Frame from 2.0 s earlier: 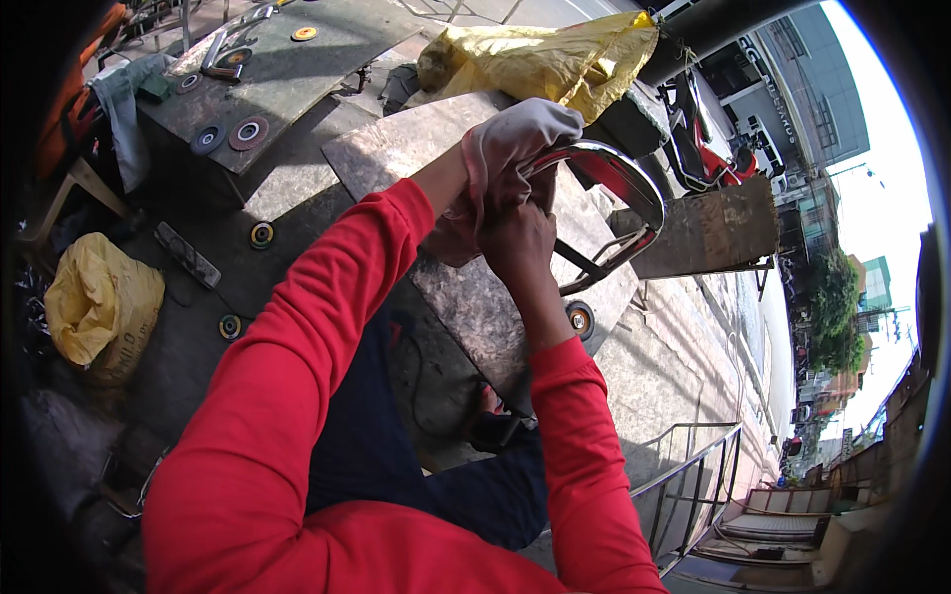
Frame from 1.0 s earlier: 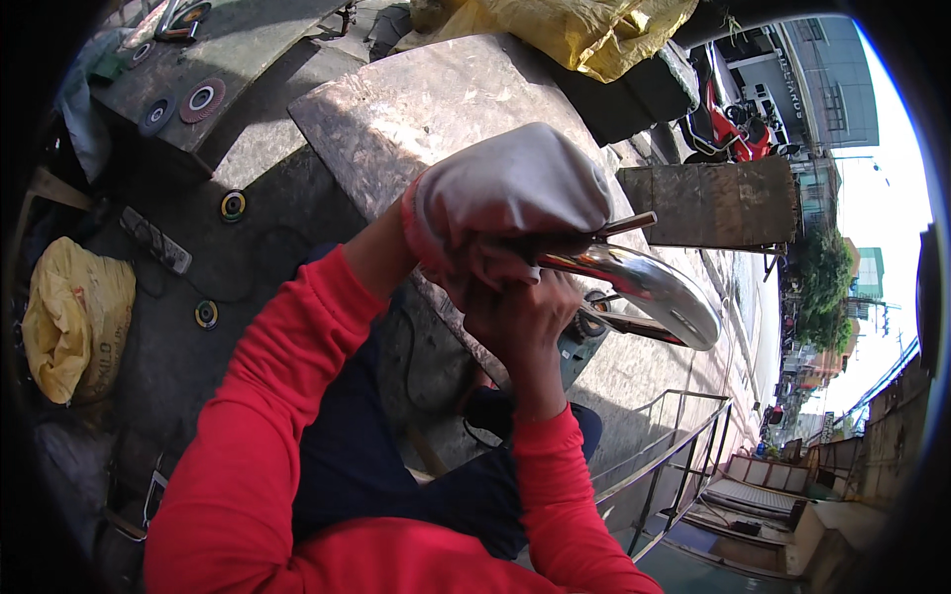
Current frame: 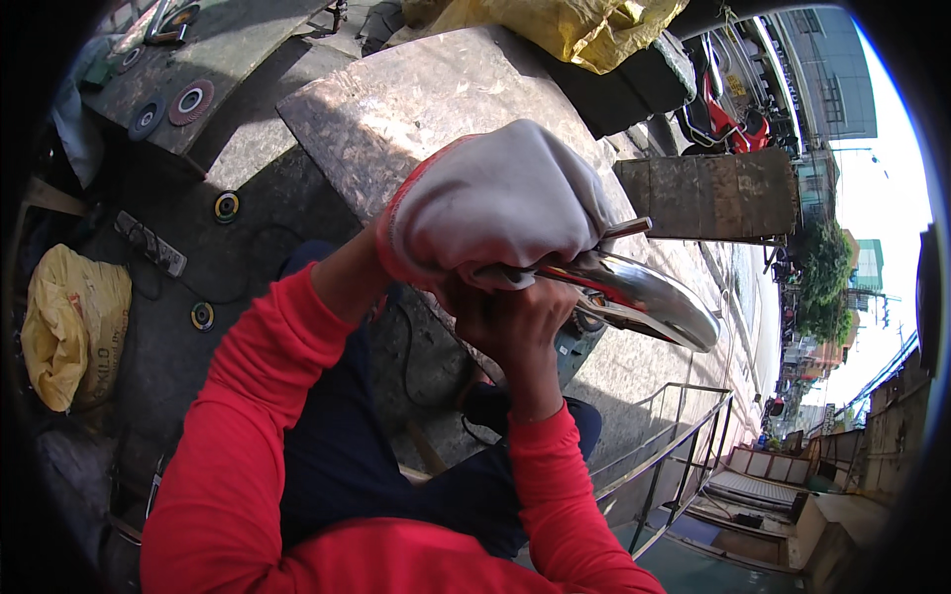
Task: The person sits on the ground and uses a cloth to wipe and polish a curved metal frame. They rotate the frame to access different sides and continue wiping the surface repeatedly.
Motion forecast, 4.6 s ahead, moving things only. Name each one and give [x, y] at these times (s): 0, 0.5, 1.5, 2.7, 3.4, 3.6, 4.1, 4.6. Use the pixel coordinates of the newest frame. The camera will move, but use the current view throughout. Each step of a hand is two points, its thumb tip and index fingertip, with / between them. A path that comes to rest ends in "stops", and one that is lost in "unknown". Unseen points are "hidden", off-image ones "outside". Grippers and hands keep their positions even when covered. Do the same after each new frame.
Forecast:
curved chrome metal frame: [627, 285] [629, 284] [631, 300] [686, 286] [690, 242] [677, 260] [691, 250] [675, 254]
white cloth with pink trim: [498, 205] [495, 208] [498, 216] [569, 278] [597, 226] [563, 253] [607, 232] [564, 269]
left hand: [504, 261]/[545, 184] [516, 260]/[550, 208] [493, 264]/[535, 194] [611, 347]/[642, 256] [637, 275]/[662, 230] [580, 299]/[606, 267] [651, 252]/[665, 236] [613, 281]/[623, 256]
right hand: [435, 275]/[470, 271] [433, 274]/[483, 271] [434, 273]/[474, 275] [500, 354]/[512, 317] [528, 286]/[544, 269] [525, 289]/[549, 262] [531, 295]/[551, 276] [531, 299]/[550, 269]

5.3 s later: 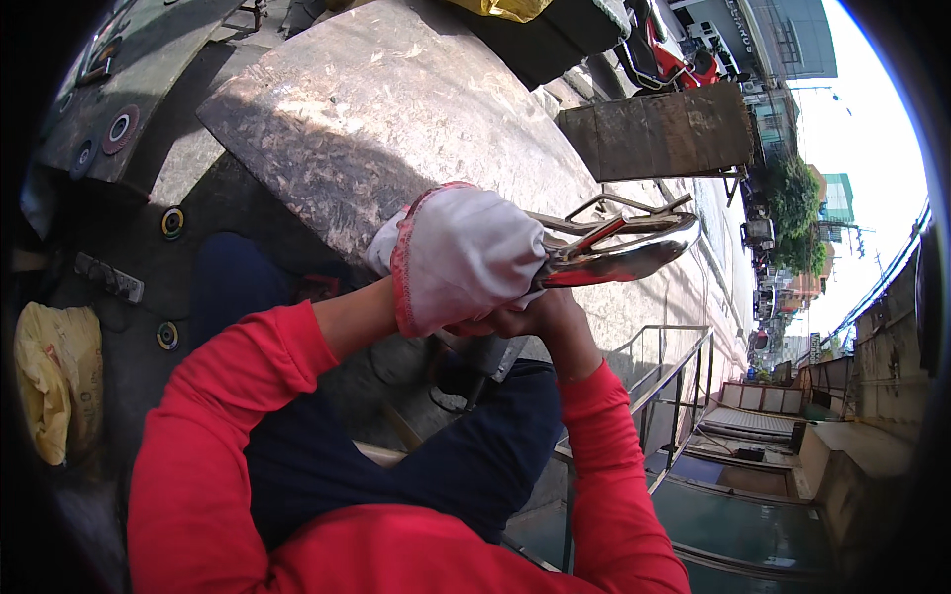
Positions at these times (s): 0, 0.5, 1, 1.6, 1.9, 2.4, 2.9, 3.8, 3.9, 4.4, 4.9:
curved chrome metal frame: [602, 249] [619, 285] [619, 300] [574, 302] [546, 296] [513, 277] [504, 275] [453, 272] [451, 276] [447, 283] [428, 286]
white cloth with pink trim: [464, 257] [472, 296] [509, 340] [461, 317] [453, 303] [420, 291] [419, 312] [370, 354] [379, 361] [389, 366] [355, 359]
left hand: [520, 276]/[538, 241] [514, 329]/[532, 297] [539, 376]/[560, 344] [481, 347]/[499, 313] [481, 351]/[499, 327] [455, 319]/[464, 305] [449, 341]/[452, 328] [381, 372]/[380, 343] [395, 362]/[395, 359] [440, 374]/[421, 362] [372, 344]/[364, 339]
right hand: [462, 315]/[470, 257] [490, 326]/[498, 281] [507, 350]/[514, 312] [477, 329]/[504, 296] [506, 360]/[483, 347] [541, 322]/[512, 312] [530, 317]/[501, 308] [522, 325]/[496, 317] [513, 329]/[489, 318] [487, 340]/[465, 329] [457, 354]/[438, 345]

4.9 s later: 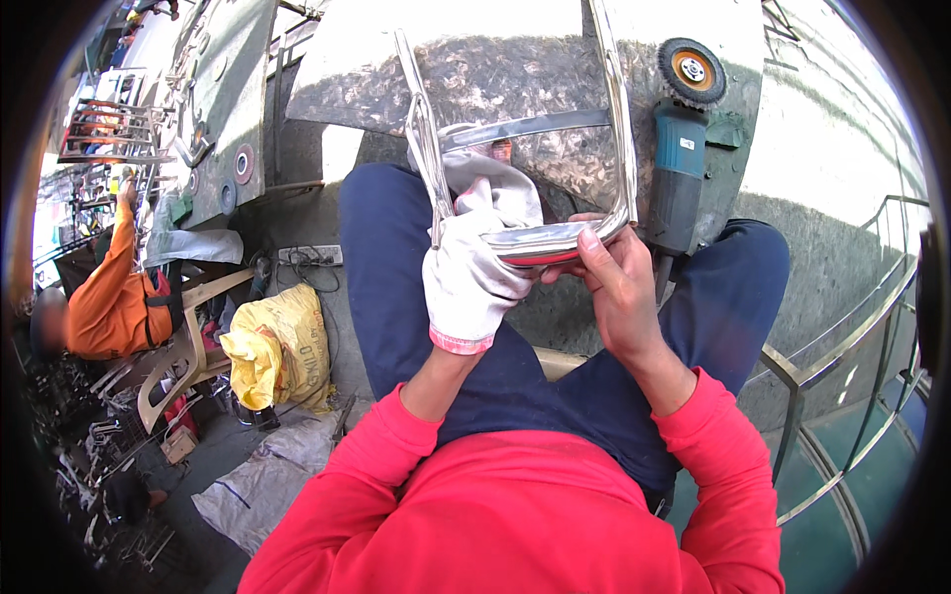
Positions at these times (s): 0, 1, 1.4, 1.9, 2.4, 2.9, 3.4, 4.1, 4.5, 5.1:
curved chrome metal frame: [528, 148] [532, 153] [522, 154] [532, 145] [535, 149] [545, 144] [565, 149] [490, 105] [467, 29] [481, 3]
white cloth with pink trim: [475, 255] [503, 275] [510, 294] [494, 275] [501, 274] [463, 243] [455, 189] [442, 121] [485, 108] [507, 96]
left hand: [486, 235]/[489, 232] [568, 264]/[525, 229] [501, 263]/[525, 241] [527, 260]/[513, 242] [544, 270]/[537, 233] [500, 211]/[499, 186] [479, 162]/[491, 159] [395, 41]/[405, 61] [504, 20]/[508, 42] [521, 14]/[523, 34]
right hand: [591, 228]/[573, 220] [603, 227]/[589, 217] [585, 237]/[574, 238] [595, 224]/[576, 226] [591, 227]/[570, 231] [607, 223]/[581, 234] [613, 223]/[588, 232] [593, 236]/[585, 261] [581, 171]/[593, 167] [585, 138]/[589, 138]

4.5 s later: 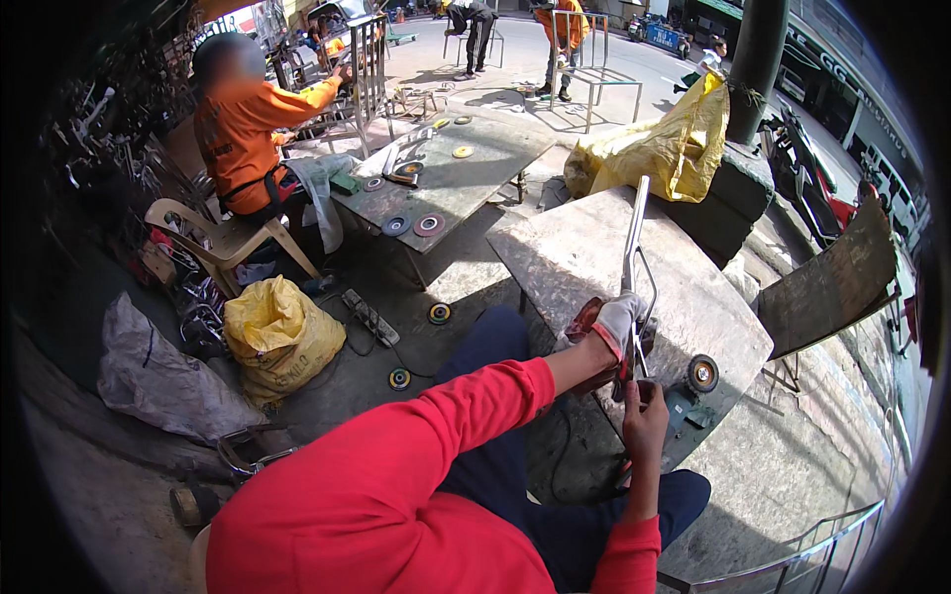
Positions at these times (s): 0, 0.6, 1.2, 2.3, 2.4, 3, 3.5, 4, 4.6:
curved chrome metal frame: [635, 297] [641, 288] [641, 289] [666, 311] [666, 310] [660, 308] [666, 295] [668, 307] [655, 301]
white cloth with pink trim: [606, 334] [611, 338] [616, 354] [597, 321] [614, 322] [618, 281] [638, 245] [638, 298] [615, 254]
left hand: [644, 303]/[639, 314] [647, 304]/[642, 315] [656, 342]/[655, 351] [624, 274]/[626, 283] [645, 289]/[648, 294] [658, 219]/[648, 215] [662, 192]/[660, 192] [647, 273]/[646, 270] [643, 205]/[639, 207]
right hand: [633, 383]/[634, 389] [636, 376]/[634, 380] [664, 357]/[663, 367] [682, 349]/[679, 362] [682, 347]/[678, 361] [668, 346]/[669, 361] [669, 343]/[675, 361] [674, 344]/[675, 361] [657, 342]/[663, 361]

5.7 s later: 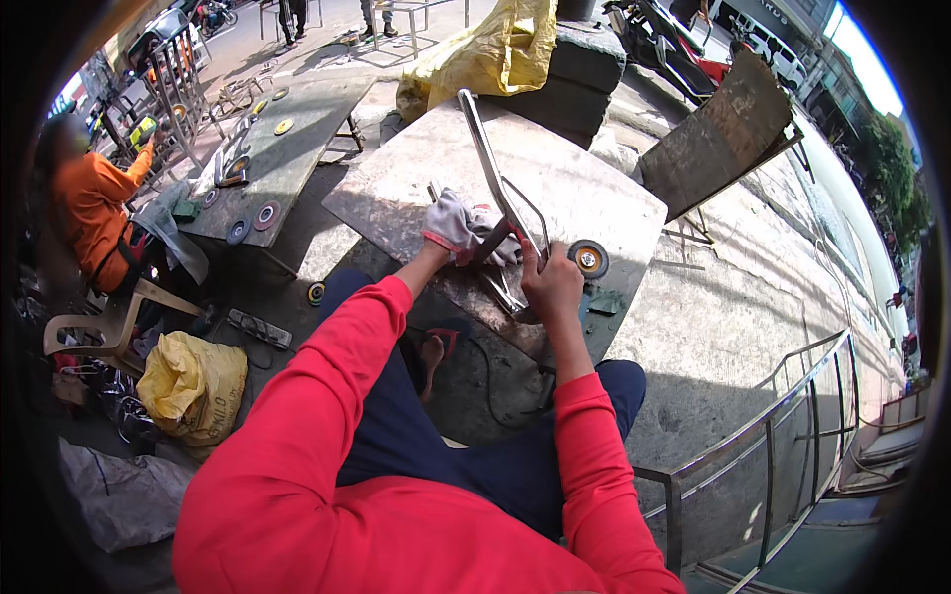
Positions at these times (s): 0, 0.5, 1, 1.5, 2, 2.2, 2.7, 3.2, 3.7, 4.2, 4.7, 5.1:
curved chrome metal frame: [501, 215] [507, 212] [511, 218] [503, 213] [503, 216] [510, 239] [542, 253] [526, 257] [497, 257] [504, 265] [502, 266] [499, 274]
white cloth with pink trim: [458, 227] [471, 238] [464, 251] [460, 252] [394, 206] [370, 223] [449, 249] [443, 208] [418, 211] [416, 151] [433, 159] [424, 165]
left hand: [470, 209]/[469, 205] [511, 250]/[512, 240] [480, 258]/[489, 260] [479, 263]/[478, 258] [381, 183]/[381, 179] [390, 217]/[397, 217] [485, 217]/[486, 218] [458, 179]/[455, 179] [426, 178]/[420, 178] [427, 129]/[424, 120] [429, 96]/[434, 113] [431, 134]/[431, 126]
right hand: [526, 244]/[548, 260] [541, 245]/[550, 259] [549, 243]/[554, 261] [535, 245]/[550, 257] [529, 249]/[554, 264] [553, 257]/[571, 276] [579, 279]/[584, 286] [561, 294]/[562, 289] [545, 247]/[564, 226] [545, 247]/[548, 260] [562, 235]/[560, 250] [548, 255]/[553, 267]

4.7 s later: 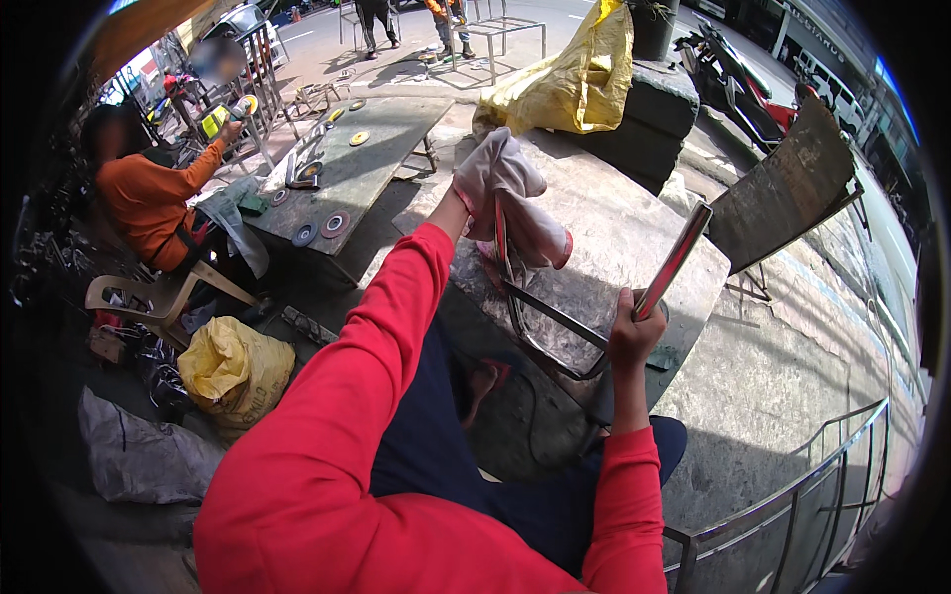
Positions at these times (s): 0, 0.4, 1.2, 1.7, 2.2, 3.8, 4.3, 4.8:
curved chrome metal frame: [565, 312] [561, 320] [556, 321] [545, 329] [540, 341] [571, 310] [569, 308] [564, 299]
white cloth with pink trim: [508, 196] [498, 200] [497, 240] [493, 216] [475, 252] [511, 212] [514, 204] [509, 225]
left hand: [507, 131]/[512, 149] [508, 169]/[508, 161] [514, 200]/[506, 204] [472, 138]/[495, 163] [486, 199]/[502, 195] [528, 182]/[520, 170] [530, 160]/[529, 161] [522, 197]/[518, 190]
right hand: [627, 288]/[623, 303] [612, 307]/[614, 320] [616, 310]/[614, 321] [613, 321]/[612, 330] [607, 323]/[606, 336] [607, 308]/[610, 325] [609, 310]/[609, 333] [603, 310]/[604, 332]

